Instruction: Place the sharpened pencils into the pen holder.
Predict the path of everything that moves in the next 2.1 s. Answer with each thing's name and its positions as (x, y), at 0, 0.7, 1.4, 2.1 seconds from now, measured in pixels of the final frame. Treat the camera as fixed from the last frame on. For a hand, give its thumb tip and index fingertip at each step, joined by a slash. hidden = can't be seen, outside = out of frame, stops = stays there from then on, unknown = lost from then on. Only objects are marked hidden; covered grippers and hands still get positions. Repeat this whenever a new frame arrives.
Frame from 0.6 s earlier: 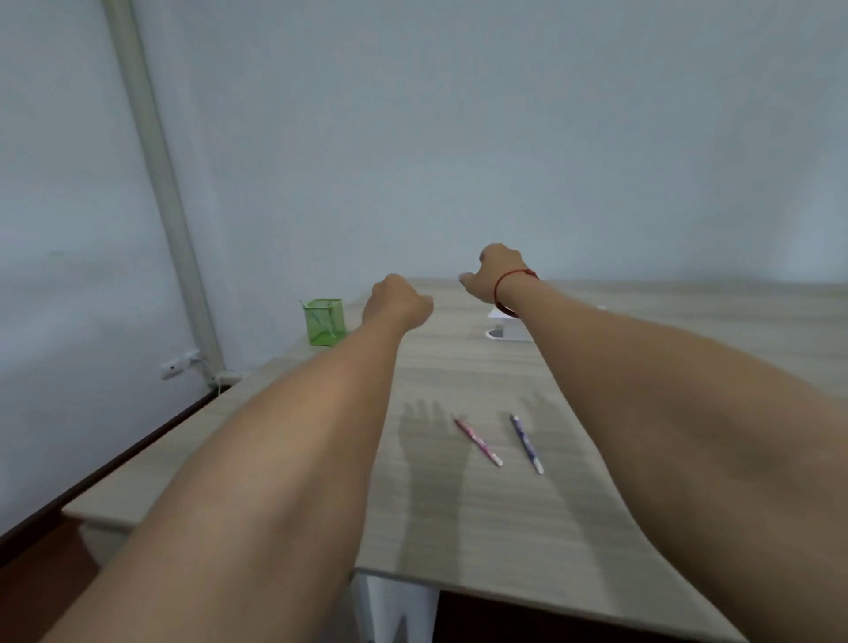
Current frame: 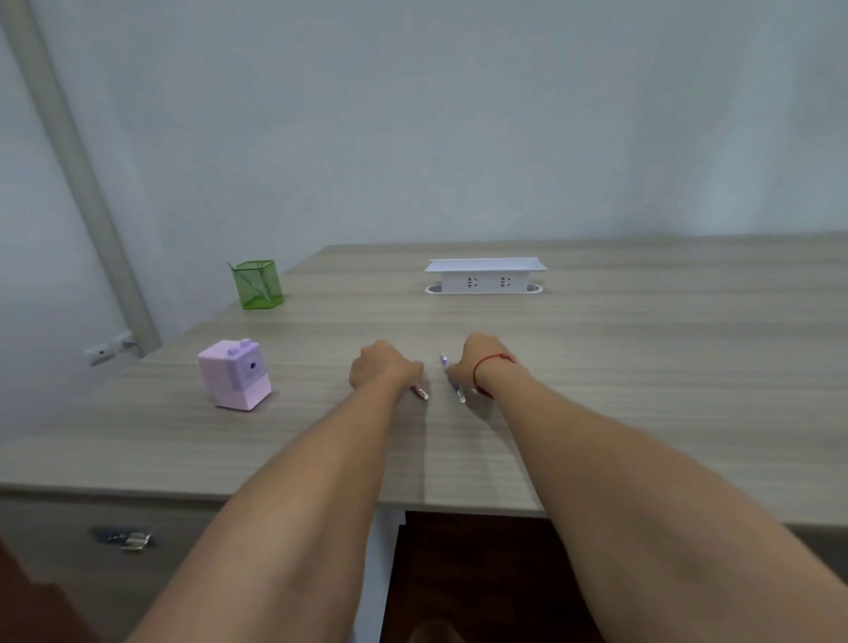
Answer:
red and pink pencil: (416, 390) (308, 308) (208, 233) hidden
blue and white pencil: (453, 379) (432, 349) (272, 226) (258, 277)
left hand: (418, 367)/(392, 365) (367, 363)/(365, 357) (204, 209)/(204, 213) (228, 238)/(216, 238)
right hand: (446, 359)/(465, 365) (440, 342)/(450, 341) (271, 225)/(270, 220) (254, 251)/(271, 248)

